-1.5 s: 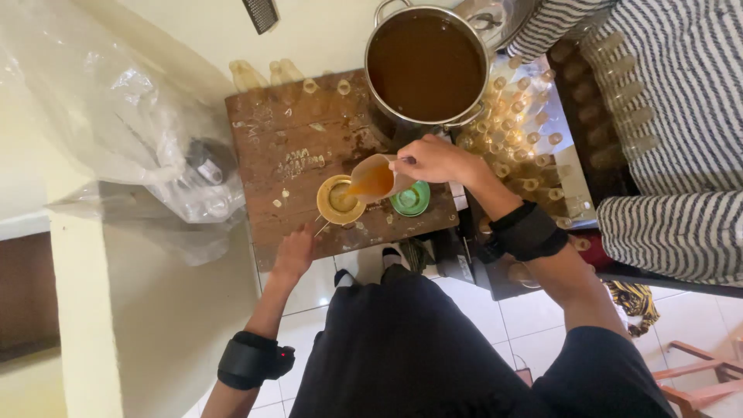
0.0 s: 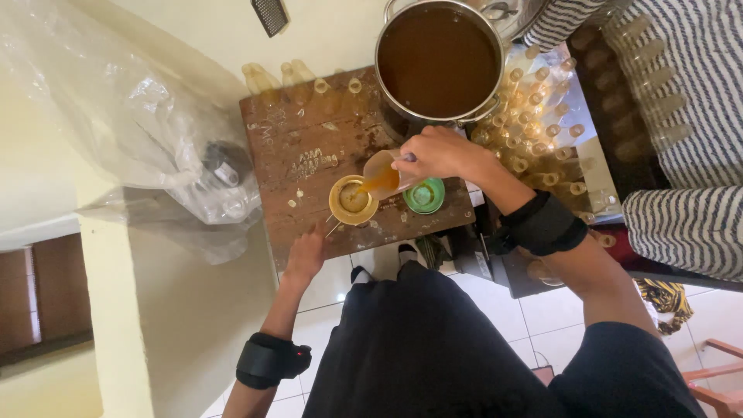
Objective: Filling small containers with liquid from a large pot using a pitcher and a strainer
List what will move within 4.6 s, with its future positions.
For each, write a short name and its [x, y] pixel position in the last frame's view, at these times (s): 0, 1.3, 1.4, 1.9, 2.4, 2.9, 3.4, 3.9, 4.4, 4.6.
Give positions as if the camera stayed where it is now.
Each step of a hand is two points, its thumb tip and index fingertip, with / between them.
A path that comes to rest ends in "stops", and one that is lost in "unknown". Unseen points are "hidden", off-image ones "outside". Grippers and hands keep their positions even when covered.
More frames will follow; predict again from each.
right hand: [396, 168]/[419, 168] [392, 167]/[408, 166] [393, 167]/[410, 165] [394, 171]/[412, 171] [394, 171]/[416, 171] [393, 171]/[408, 168] [391, 177]/[411, 173] [383, 181]/[396, 174] [383, 187]/[394, 175] [383, 189]/[398, 178]

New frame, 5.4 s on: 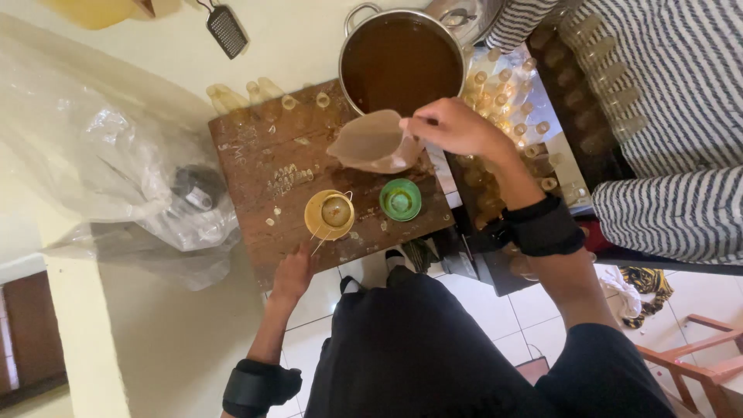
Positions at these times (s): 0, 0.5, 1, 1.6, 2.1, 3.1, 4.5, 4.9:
translucent plastic pitcher: [374, 142] [424, 70] [421, 81] [425, 93] [424, 96] [427, 106] [407, 102] [417, 100]
right hand: [403, 127]/[419, 139] [443, 73]/[459, 88] [429, 86]/[442, 95] [430, 102]/[443, 106] [421, 108]/[434, 108] [428, 116]/[442, 120] [421, 104]/[435, 116] [417, 109]/[427, 115]

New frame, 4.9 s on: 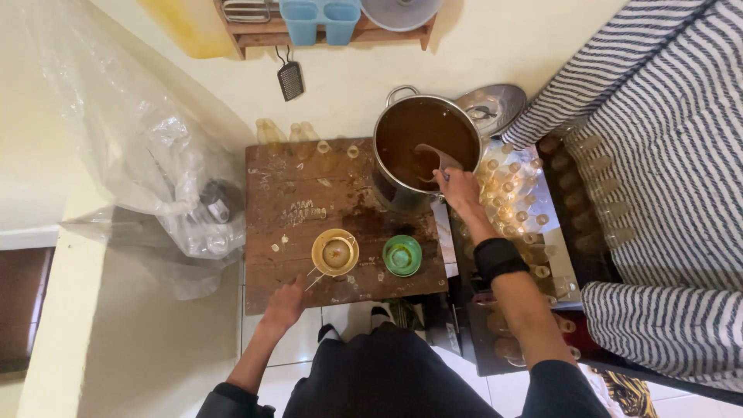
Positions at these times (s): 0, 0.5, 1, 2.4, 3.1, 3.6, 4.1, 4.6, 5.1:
translucent plastic pitcher: [435, 164] [428, 161] [431, 157] [373, 241] stops
right hand: [434, 171]/[442, 178] [442, 166]/[449, 180] [459, 160]/[461, 180] [398, 234]/[406, 247] [391, 239]/[403, 246] stops

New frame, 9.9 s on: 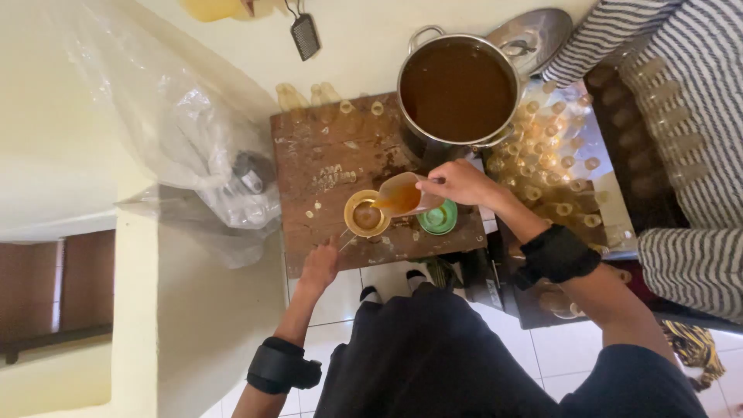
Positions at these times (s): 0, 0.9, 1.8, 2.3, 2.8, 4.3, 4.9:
translucent plastic pitcher: [402, 195] [393, 194] [469, 95] [470, 98] [465, 97] [456, 92] [451, 95]
small wire-handled strainer: [367, 215] [361, 211] [360, 208] [361, 205] [378, 198] [425, 203] [424, 202]
left hand: [338, 254]/[333, 236] [334, 250]/[328, 236] [334, 248]/[327, 237] [335, 246]/[325, 238] [349, 241]/[343, 219] [402, 230]/[395, 219] [403, 229]/[394, 214]
right hand: [417, 185]/[437, 190] [416, 182]/[433, 192] [506, 106]/[500, 130] [490, 115]/[482, 133] [479, 120]/[471, 130] [460, 126]/[458, 127] [458, 128]/[457, 127]

